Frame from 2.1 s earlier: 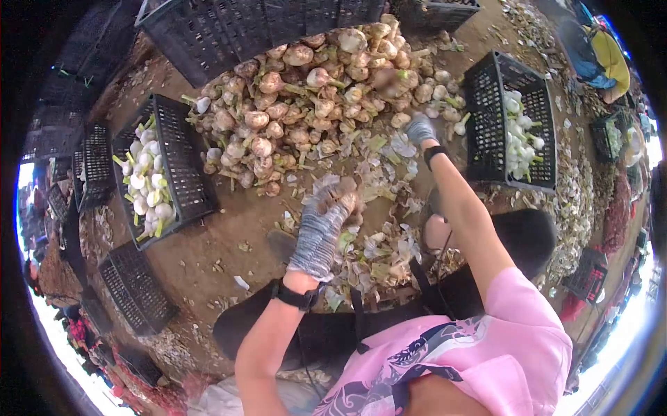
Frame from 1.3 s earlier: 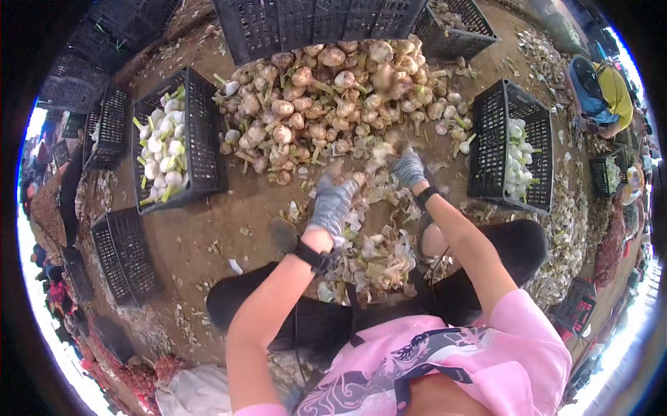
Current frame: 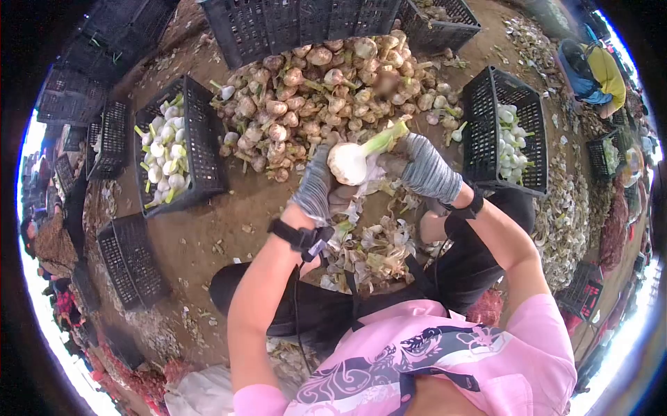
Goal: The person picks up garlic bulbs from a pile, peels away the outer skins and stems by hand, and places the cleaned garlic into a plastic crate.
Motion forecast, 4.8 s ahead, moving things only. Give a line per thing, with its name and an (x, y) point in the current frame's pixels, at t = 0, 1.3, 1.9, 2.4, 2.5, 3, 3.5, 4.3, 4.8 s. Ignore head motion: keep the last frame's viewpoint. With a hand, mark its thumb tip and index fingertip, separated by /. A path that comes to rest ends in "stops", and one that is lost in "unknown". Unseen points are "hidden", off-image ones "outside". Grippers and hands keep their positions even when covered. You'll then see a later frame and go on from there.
garlic bulb with green stem: (350, 162) (362, 136) (344, 137) (336, 136) (339, 139) (338, 144) (183, 141) hidden hidden
garlic bulb with green stem: hidden hidden hidden hidden hidden hidden hidden (355, 101) (335, 134)
left hand: (328, 132)/(356, 157) (362, 146)/(355, 131) (322, 136)/(327, 125) (315, 129)/(322, 134) (320, 129)/(322, 136) (317, 133)/(322, 145) (177, 149)/(181, 142) (274, 121)/(274, 117) (351, 149)/(330, 121)
right hand: (383, 165)/(379, 149) (391, 161)/(387, 142) (398, 154)/(378, 149) (377, 179)/(387, 167) (371, 162)/(380, 145) (381, 138)/(385, 125) (368, 164)/(365, 161) (356, 101)/(358, 97) (367, 126)/(364, 114)

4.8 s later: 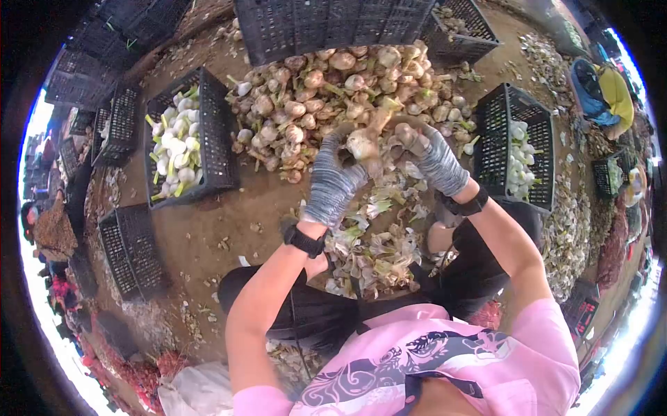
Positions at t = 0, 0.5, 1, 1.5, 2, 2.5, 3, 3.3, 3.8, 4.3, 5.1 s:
garlic bulb with green stem: (364, 144) (387, 148) (375, 141) (386, 143) (367, 162) (380, 164) (385, 159) (390, 161) (382, 151) (320, 167) (350, 182)
left hand: (379, 160)/(359, 130) (403, 172)/(383, 134) (354, 132)/(370, 131) (394, 155)/(383, 125) (350, 139)/(362, 151) (372, 144)/(382, 154) (388, 162)/(386, 145) (371, 150)/(380, 140) (364, 147)/(372, 145) (312, 142)/(320, 147) (361, 163)/(339, 138)
right hand: (397, 139)/(391, 126) (408, 148)/(406, 143) (401, 163)/(394, 145) (408, 144)/(403, 140) (393, 178)/(389, 171) (417, 160)/(402, 155) (417, 162)/(407, 147) (439, 135)/(419, 135) (405, 179)/(396, 161) (426, 164)/(426, 162) (385, 132)/(380, 134)

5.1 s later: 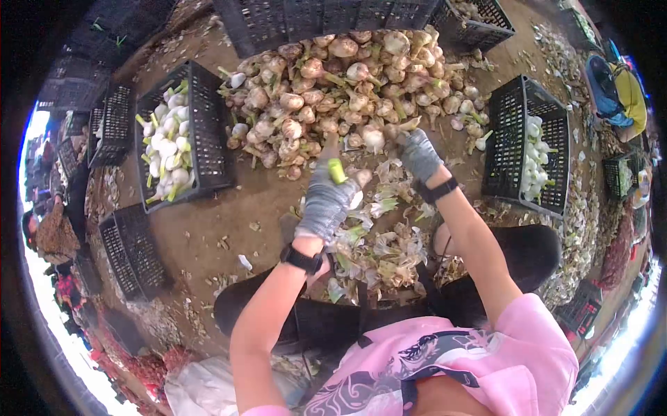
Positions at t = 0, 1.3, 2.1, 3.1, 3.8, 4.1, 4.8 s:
garlic bulb with green stem: (351, 193) (369, 217) (365, 211) (371, 210) (364, 198) (371, 202) (364, 205)
pink-tinged garlic bulb: (374, 138) (378, 173) (373, 176) (407, 184) (394, 172) (404, 184) (404, 179)
left hand: (363, 172)/(338, 141) (354, 149)/(392, 165) (349, 145)/(385, 167) (387, 185)/(382, 163) (375, 179)/(376, 164) (395, 187)/(389, 170) (387, 187)/(389, 171)
right hand: (392, 131)/(386, 133) (402, 179)/(402, 162) (412, 176)/(398, 165) (459, 146)/(455, 151) (418, 180)/(417, 156) (420, 185)/(419, 163) (433, 161)/(437, 144)

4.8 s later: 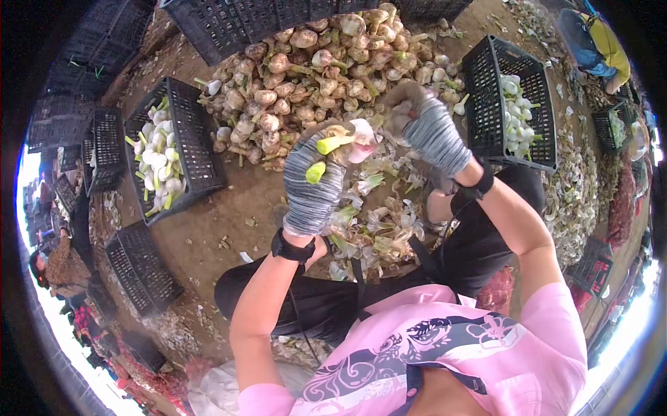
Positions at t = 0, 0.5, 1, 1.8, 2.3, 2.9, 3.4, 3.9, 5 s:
garlic bulb with green stem: (325, 170) (333, 176) (341, 175) (329, 171) (325, 168) (324, 173) (324, 178) (324, 180) (310, 193)
pink-tinged garlic bulb: (360, 139) (358, 140) (365, 146) (346, 138) (339, 133) (326, 137) (326, 143) (326, 147) (334, 175)
left hand: (344, 150)/(343, 134) (347, 151)/(345, 135) (346, 148)/(343, 137) (321, 140)/(332, 128) (314, 136)/(332, 130) (309, 145)/(327, 140) (291, 159)/(321, 156) (305, 157)/(318, 154) (311, 169)/(307, 162)
right hand: (389, 120)/(391, 103) (382, 133)/(383, 115) (381, 132)/(379, 129) (398, 164)/(385, 163) (363, 134)/(360, 130) (346, 169)/(344, 140) (362, 130)/(363, 110) (348, 151)/(343, 136) (354, 110)/(345, 96)

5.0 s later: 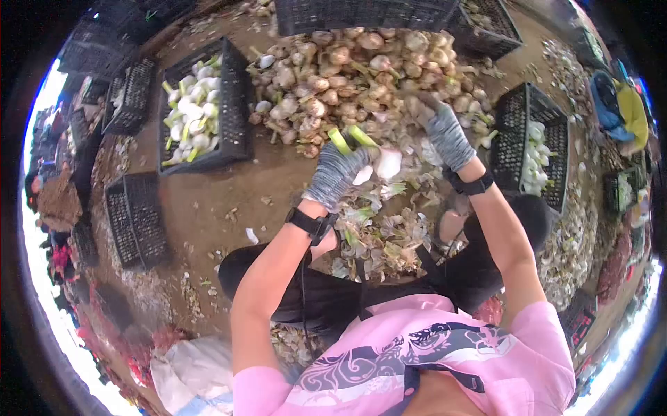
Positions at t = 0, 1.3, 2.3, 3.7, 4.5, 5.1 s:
large garlic bulb with green stem: hidden hidden (389, 125) (392, 139) (393, 139) (404, 131)
left hand: (369, 151)/(364, 145) (339, 131)/(334, 127) (408, 150)/(388, 110) (385, 110)/(409, 125) (394, 105)/(412, 118) (414, 132)/(414, 117)
right hand: (417, 111)/(409, 98) (386, 119)/(388, 117) (419, 129)/(407, 119) (427, 158)/(424, 149) (427, 159)/(422, 152) (452, 144)/(446, 128)

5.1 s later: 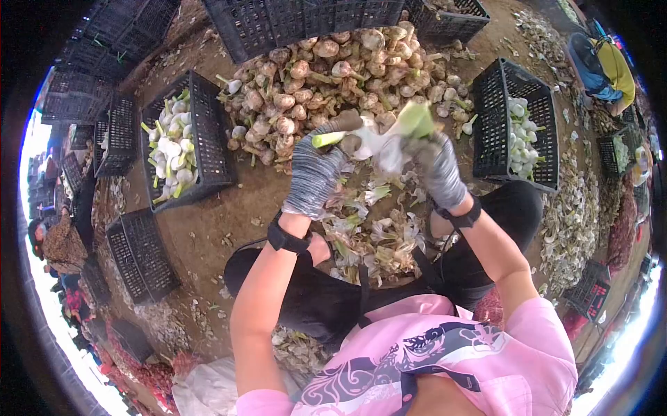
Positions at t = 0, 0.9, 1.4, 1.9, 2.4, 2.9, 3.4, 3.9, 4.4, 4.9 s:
large garlic bulb with green stem: (360, 141) (345, 124) (353, 140) (352, 142) (316, 134) (160, 134) (159, 102) stops
garlic bulb with split stem: hidden hidden hidden hidden hidden hidden (339, 132) (322, 124) (331, 133) hidden
left hand: (362, 144)/(361, 127) (323, 131)/(337, 128) (325, 134)/(329, 142) (327, 134)/(323, 143) (286, 128)/(299, 135) (147, 148)/(160, 141) (309, 134)/(295, 120) (306, 122)/(318, 111) (306, 117)/(329, 133) (297, 112)/(310, 112)
right hand: (409, 147)/(402, 130) (352, 160)/(369, 121) (374, 138)/(367, 129) (364, 144)/(364, 130) (374, 166)/(383, 160) (368, 139)/(371, 138) (354, 125)/(349, 125) (350, 126)/(349, 124) (359, 143)/(355, 136) (454, 17)/(440, 13)

